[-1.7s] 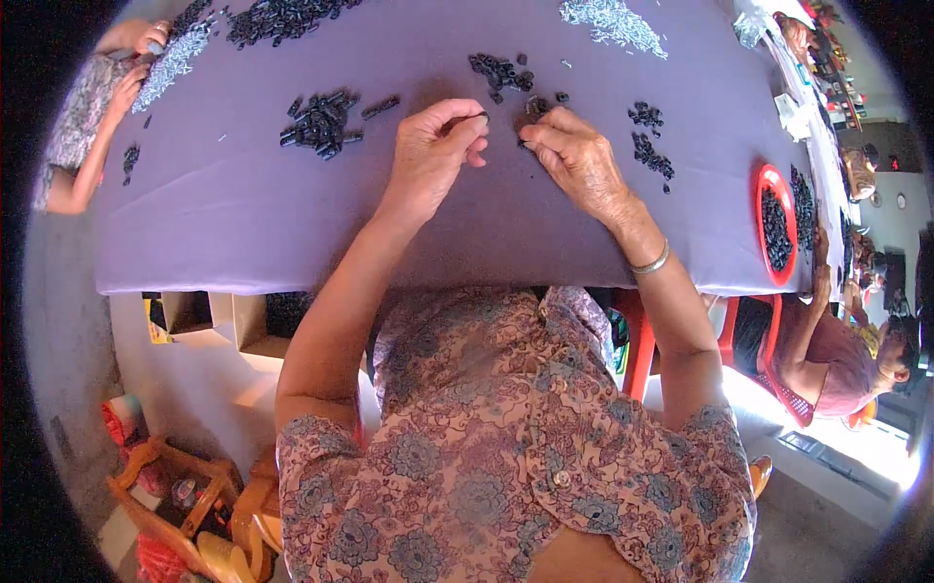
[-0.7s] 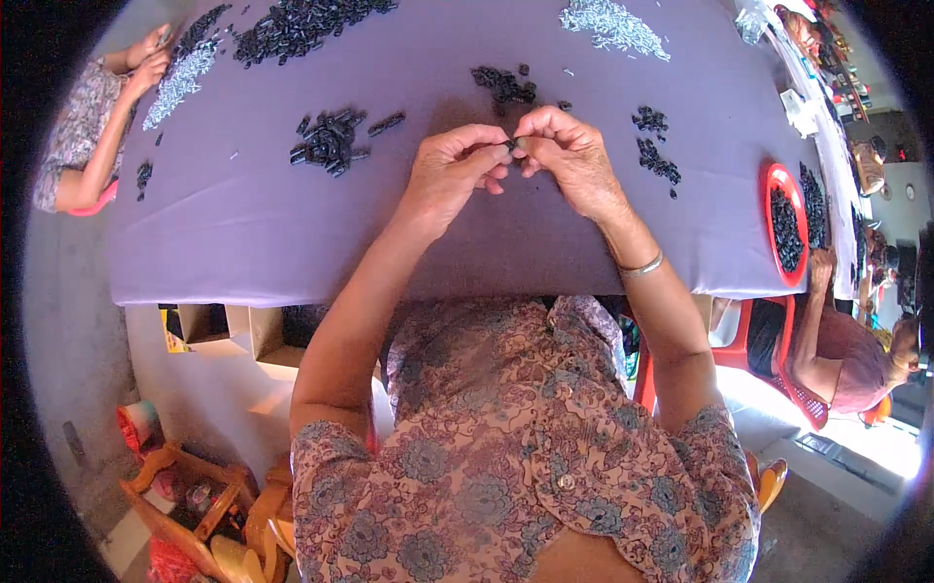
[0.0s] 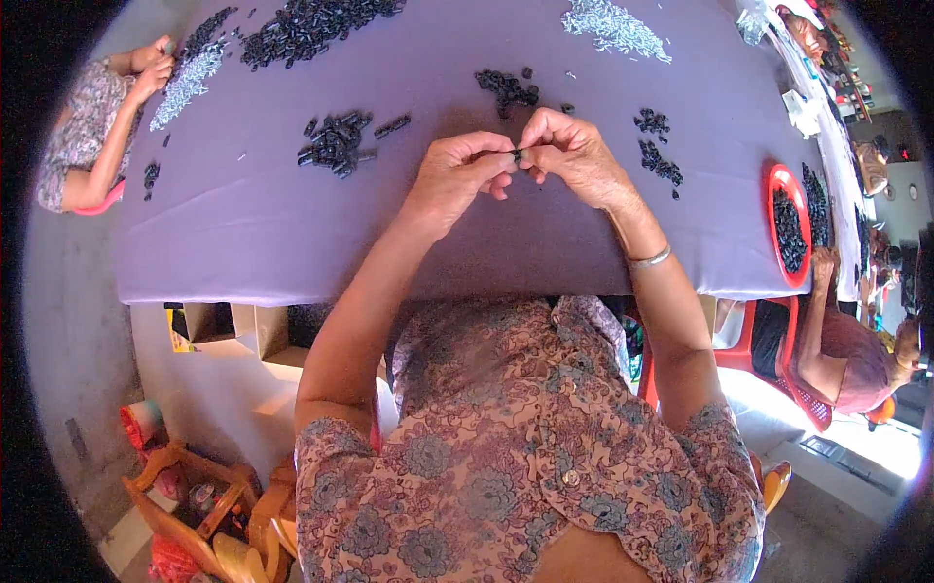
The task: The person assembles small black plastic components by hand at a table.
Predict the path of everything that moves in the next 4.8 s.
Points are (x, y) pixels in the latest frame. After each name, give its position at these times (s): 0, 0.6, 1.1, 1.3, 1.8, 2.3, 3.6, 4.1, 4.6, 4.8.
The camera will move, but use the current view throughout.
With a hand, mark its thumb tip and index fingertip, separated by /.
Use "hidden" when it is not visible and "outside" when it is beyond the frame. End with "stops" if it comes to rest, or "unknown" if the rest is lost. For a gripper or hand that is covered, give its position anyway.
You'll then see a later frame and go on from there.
left hand: (510, 155)/(516, 152) (499, 151)/(506, 144) (507, 150)/(514, 141) (521, 159)/(525, 145) (526, 162)/(534, 148) (512, 157)/(516, 144) (480, 156)/(483, 140) (481, 160)/(483, 150) (487, 164)/(493, 153) (486, 165)/(494, 152)
right hand: (528, 152)/(525, 149) (513, 148)/(518, 151) (536, 133)/(527, 152) (537, 133)/(532, 156) (535, 140)/(531, 156) (536, 134)/(528, 154) (641, 123)/(628, 155) (650, 123)/(643, 142) (664, 142)/(661, 150) (650, 152)/(655, 152)

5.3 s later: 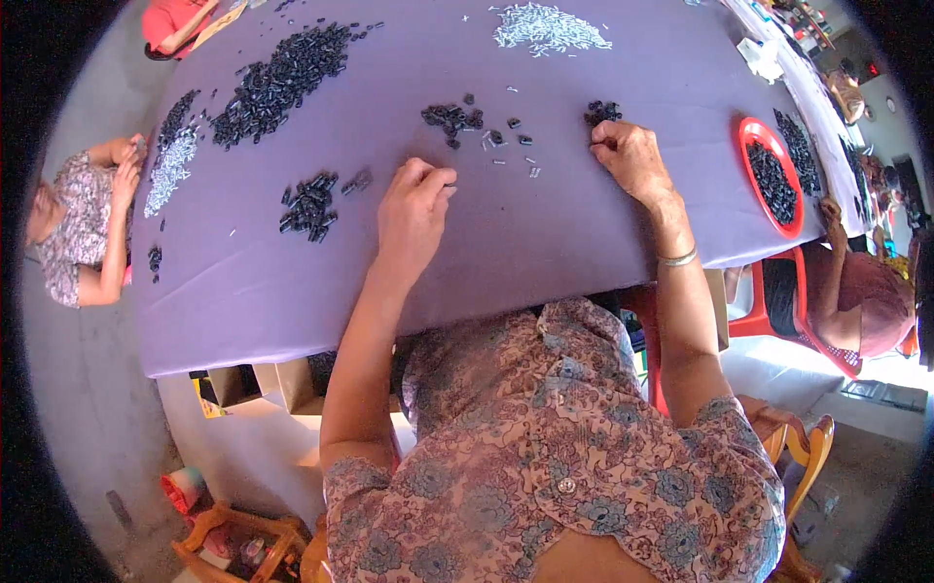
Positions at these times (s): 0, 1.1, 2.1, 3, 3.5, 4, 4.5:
small black plastic housing: hidden hidden (418, 170) (444, 167) (441, 165) (434, 166) (450, 178)
thin black plastic insert: (594, 143) hidden hidden (463, 164) (466, 174) (456, 176) (454, 180)
left hand: (448, 191)/(450, 177) (453, 188)/(456, 175) (418, 176)/(419, 165) (437, 175)/(443, 163) (436, 173)/(445, 159) (424, 164)/(433, 157) (441, 175)/(445, 173)
right hand: (601, 147)/(602, 138) (577, 143)/(580, 139) (504, 164)/(500, 163) (472, 165)/(469, 162) (480, 174)/(473, 168) (470, 175)/(468, 163) (463, 187)/(463, 176)

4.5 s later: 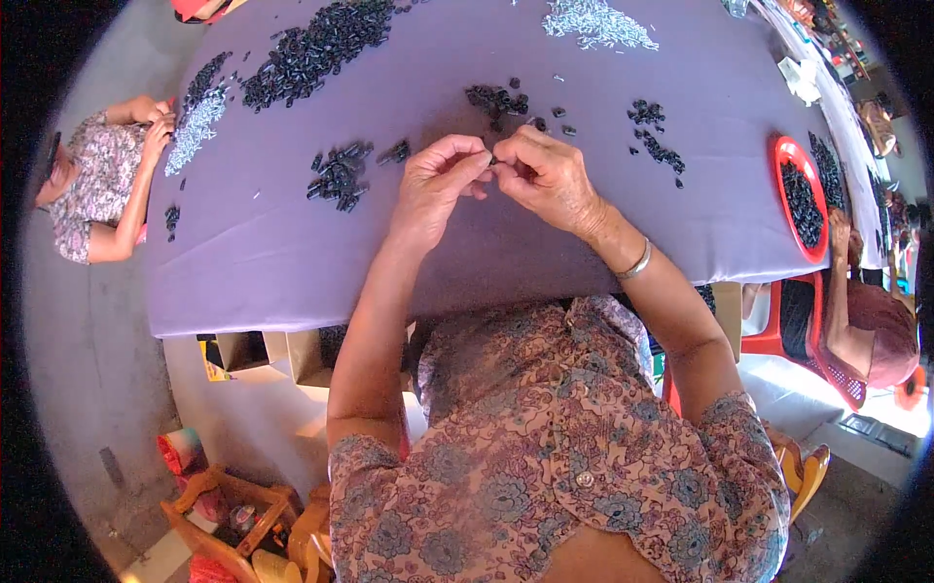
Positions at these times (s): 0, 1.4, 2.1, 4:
small black plastic housing: (490, 159) (482, 153) (486, 150) (427, 124)
left hand: (482, 155)/(486, 154) (476, 158)/(482, 151) (479, 154)/(484, 146) (418, 128)/(426, 119)
right hand: (503, 170)/(504, 158) (583, 149)/(582, 143) (493, 141)/(494, 141) (474, 87)/(469, 79)

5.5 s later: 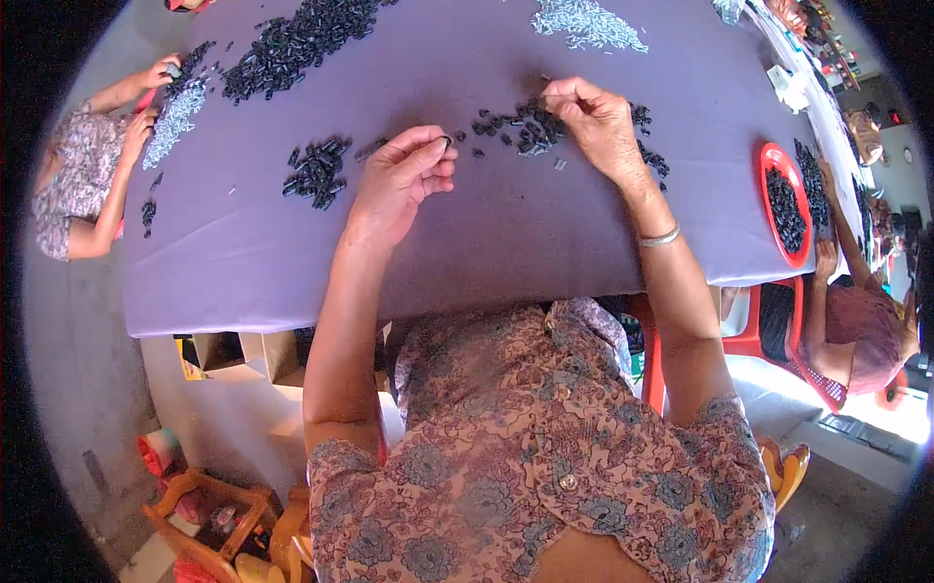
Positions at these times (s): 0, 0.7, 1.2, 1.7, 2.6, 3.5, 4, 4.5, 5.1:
small black plastic housing: (447, 141) (449, 138) (453, 138) (458, 143) (464, 147) (464, 147) (469, 148) (464, 151) (470, 158)
small black plastic cap: hidden (471, 152) (475, 128) (458, 129) (465, 138) (466, 139) (471, 142) (467, 145) (471, 152)
left hand: (436, 143)/(443, 132) (436, 143)/(443, 132) (442, 143)/(449, 133) (451, 148)/(456, 137) (458, 152)/(463, 143) (459, 154)/(463, 144) (462, 154)/(466, 145) (459, 156)/(465, 149) (467, 163)/(471, 154)
right hand: (557, 99)/(550, 92) (485, 155)/(477, 146) (484, 127)/(474, 121) (470, 132)/(462, 125) (480, 144)/(474, 141) (479, 141)/(473, 138) (481, 143)/(475, 140) (479, 148)/(477, 146) (486, 154)/(485, 156)

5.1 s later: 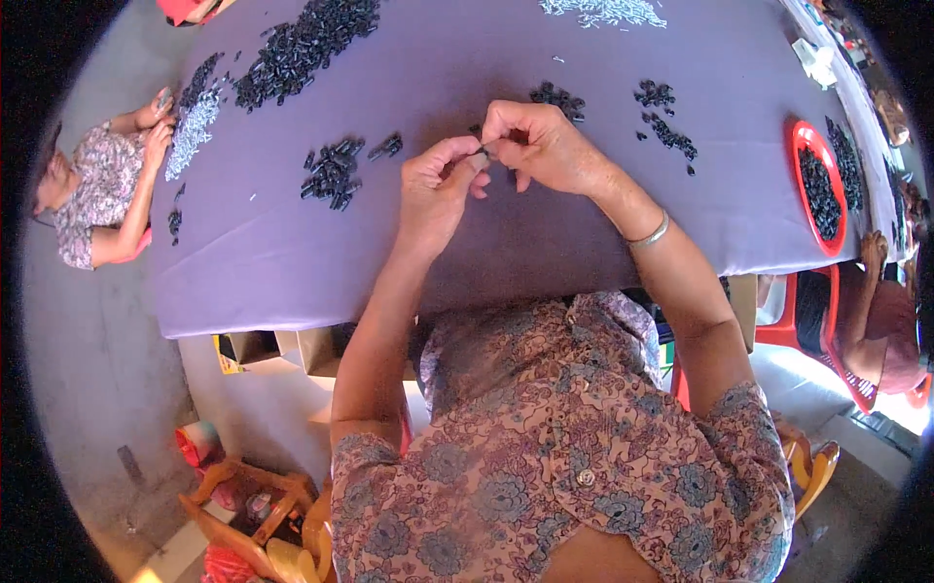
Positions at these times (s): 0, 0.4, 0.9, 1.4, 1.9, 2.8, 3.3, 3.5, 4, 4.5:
small black plastic housing: hidden hidden hidden hidden (437, 138) (475, 153) (503, 146) (503, 147) (493, 147) (484, 146)
thin black plastic insert: hidden hidden hidden hidden hidden (539, 139) (515, 143) (509, 147) hidden hidden
left hand: (481, 157)/(485, 147) (479, 163)/(486, 154) (475, 152)/(480, 139) (482, 155)/(483, 143) (435, 150)/(432, 140) (473, 158)/(470, 151) (501, 161)/(499, 135) (502, 160)/(499, 135) (495, 154)/(496, 139) (474, 145)/(483, 140)
right hand: (499, 146)/(497, 149) (498, 151)/(500, 151) (496, 131)/(497, 132) (476, 135)/(472, 159) (541, 62)/(556, 97) (555, 141)/(550, 131) (526, 147)/(523, 141) (519, 152)/(511, 146) (521, 151)/(505, 142) (543, 149)/(539, 140)

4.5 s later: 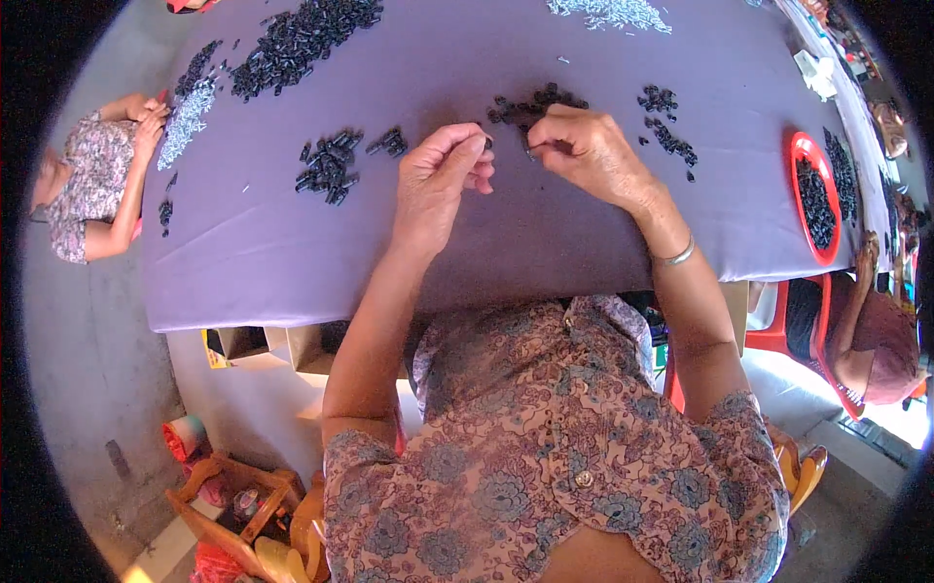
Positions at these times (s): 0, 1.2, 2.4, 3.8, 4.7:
small black plastic housing: (487, 143) (505, 149) (479, 134) (476, 133) (486, 133)
left hand: (477, 141)/(486, 136) (499, 155)/(506, 145) (466, 142)/(473, 128) (467, 139)/(470, 129) (476, 140)/(484, 129)
right hand: (546, 147)/(543, 139) (533, 146)/(519, 135) (588, 110)/(582, 100) (556, 122)/(555, 113) (543, 124)/(537, 117)

